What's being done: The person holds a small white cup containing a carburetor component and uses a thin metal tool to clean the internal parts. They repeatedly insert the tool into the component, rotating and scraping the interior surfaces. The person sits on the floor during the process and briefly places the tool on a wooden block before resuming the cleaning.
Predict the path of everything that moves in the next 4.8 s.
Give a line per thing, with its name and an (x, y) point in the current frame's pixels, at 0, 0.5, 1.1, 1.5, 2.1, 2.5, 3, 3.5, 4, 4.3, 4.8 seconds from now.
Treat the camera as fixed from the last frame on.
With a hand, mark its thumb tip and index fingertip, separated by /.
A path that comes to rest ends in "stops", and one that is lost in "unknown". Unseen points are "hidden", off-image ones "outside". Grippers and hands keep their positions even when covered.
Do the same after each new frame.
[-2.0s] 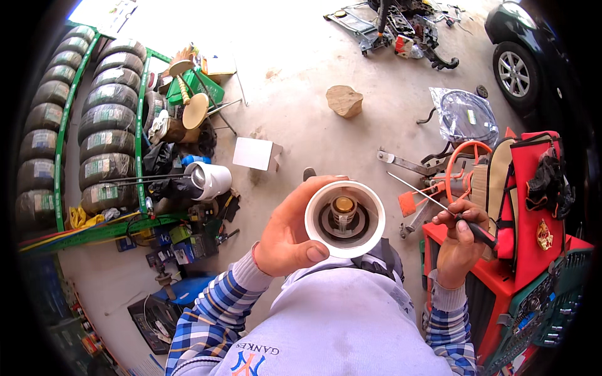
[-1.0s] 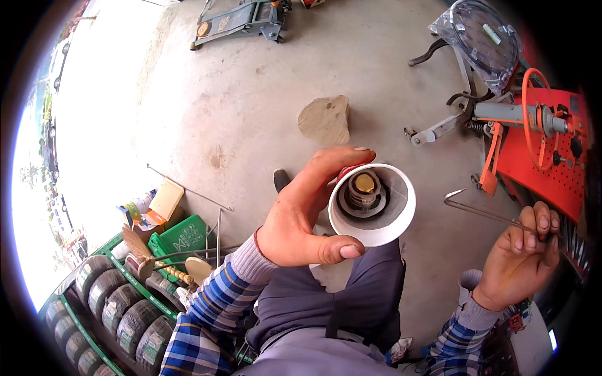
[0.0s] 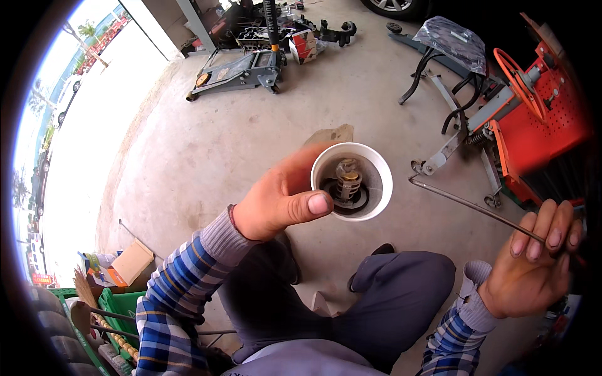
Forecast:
red and white paper cup: (352, 182) (334, 218) (358, 221) (364, 232) (348, 223) (349, 219) (355, 218) (350, 208) stops
metal spring valve with brass cap: (348, 184) (331, 221) (353, 212) (358, 223) (343, 213) (342, 210) (348, 211) (344, 205) (339, 200) stops
metal hook pick with red and black handle: (508, 223) (487, 171) (384, 179) (385, 186) (422, 179) (482, 235) (386, 234) (396, 235) (403, 254) stops
left hand: (328, 201)/(347, 146) (302, 246)/(337, 177) (335, 253)/(336, 158) (320, 220)/(347, 176) (324, 217)/(336, 180) (328, 217)/(334, 179) (340, 213)/(339, 188) (328, 200)/(333, 183) stops
right hand: (565, 270)/(566, 239) (561, 248)/(555, 211) (357, 254)/(371, 187) (358, 255)/(373, 197) (419, 232)/(429, 184) (524, 242)/(518, 229) (396, 286)/(402, 262) (410, 303)/(423, 278) (407, 290)/(412, 290) (426, 312)/(432, 298) (427, 315)/(432, 299)

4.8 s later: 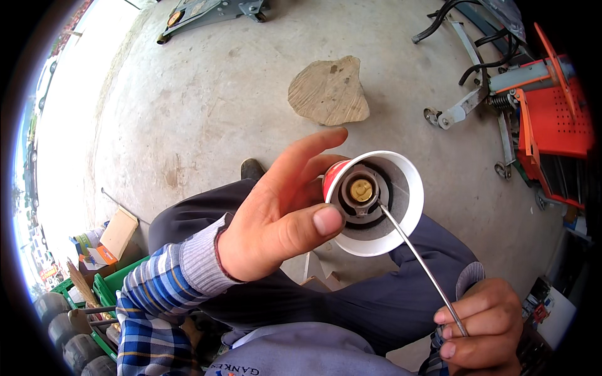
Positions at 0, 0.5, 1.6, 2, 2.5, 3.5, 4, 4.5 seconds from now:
metal hook pick with red and black handle: (438, 289) (436, 286) (448, 277) (446, 276) stops
right hand: outside outside outside (436, 333)/(437, 342) (436, 364)/(453, 367) outside/(445, 370) (432, 347)/(442, 350) outside

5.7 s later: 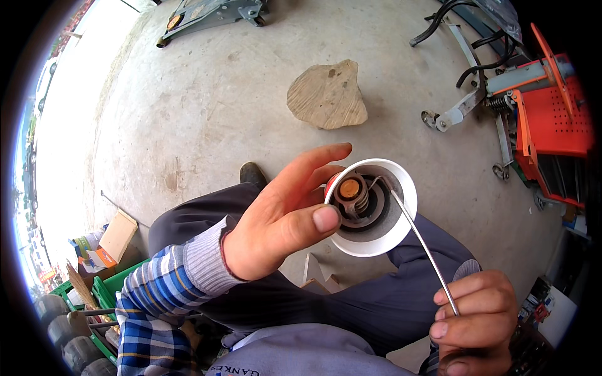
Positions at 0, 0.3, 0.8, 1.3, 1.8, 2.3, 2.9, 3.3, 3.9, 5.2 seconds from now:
red and white paper cup: (371, 208) (371, 209) (368, 202) (367, 201) (364, 199) (368, 208) (361, 197) (363, 207) (365, 214) (366, 213)
metal hook pick with red and black handle: (439, 273) (427, 271) (414, 267) (440, 269) (433, 269) (434, 274) (442, 263) (473, 284) (476, 277) (474, 278)
left hand: (339, 212)/(345, 151) (340, 215)/(346, 152) (339, 205)/(346, 154) (329, 201)/(341, 148) (330, 207)/(337, 147) (348, 224)/(341, 146) (334, 206)/(337, 146) (342, 220)/(339, 150) (344, 239)/(340, 153) (342, 229)/(338, 152)
right hand: (436, 373)/(456, 371) (422, 362)/(436, 364) (408, 346)/(398, 360) (439, 366)/(445, 366) (430, 359)/(439, 359) (420, 359)/(427, 365) (444, 352)/(456, 361) (535, 321)/(531, 313) (537, 324)/(543, 300) (533, 321)/(537, 305)

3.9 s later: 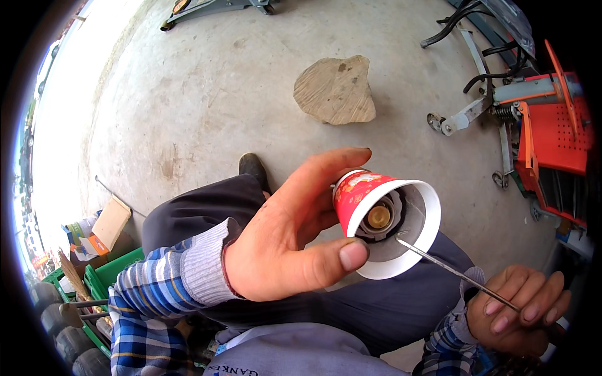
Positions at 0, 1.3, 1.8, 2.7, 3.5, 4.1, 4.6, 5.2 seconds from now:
red and white paper cup: (388, 224) (388, 223) hidden hidden (372, 218) stops
metal spring valve with brass cap: (379, 216) (377, 213) hidden hidden (367, 208) stops
metal hook pick with red and black handle: (482, 288) (480, 288) (492, 272) (488, 271) (487, 278) stops
right hand: (535, 336)/(542, 314) (532, 333)/(536, 318) (548, 322)/(547, 307) (543, 322)/(544, 307) (535, 330)/(541, 308) (535, 329)/(540, 306) (535, 326)/(540, 306) (530, 326)/(538, 307)

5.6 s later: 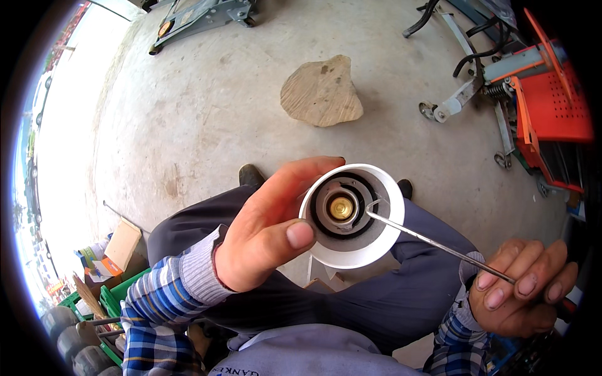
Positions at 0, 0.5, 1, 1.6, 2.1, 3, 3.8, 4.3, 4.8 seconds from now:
metal hook pick with red and black handle: (474, 262) (475, 261) (475, 260) (474, 259) (475, 259) (474, 259) (447, 280) (460, 278) (474, 261)
right hand: (530, 317)/(542, 292) (534, 314)/(543, 291) (535, 317)/(542, 293) (533, 319)/(542, 292) (531, 318)/(540, 293) (533, 317)/(539, 293) (509, 327)/(522, 305) (528, 324)/(529, 307) (552, 315)/(543, 296)

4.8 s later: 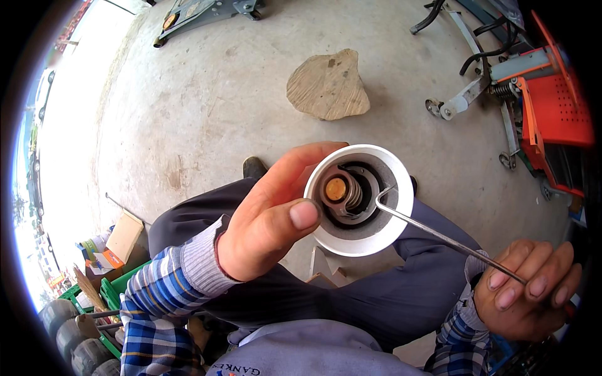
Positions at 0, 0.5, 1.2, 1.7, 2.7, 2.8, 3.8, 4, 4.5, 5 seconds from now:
metal hook pick with red and black handle: (483, 258) (483, 256) (485, 256) (484, 255) (483, 256) (483, 256) (481, 253) (478, 250) (474, 236) (479, 240)
right hand: (558, 314)/(549, 295) (559, 316)/(549, 294) (556, 314)/(548, 292) (556, 315)/(547, 291) (552, 314)/(548, 290) (552, 314)/(548, 290) (555, 319)/(547, 291) (548, 319)/(548, 287) (517, 321)/(546, 278) (520, 321)/(551, 275)

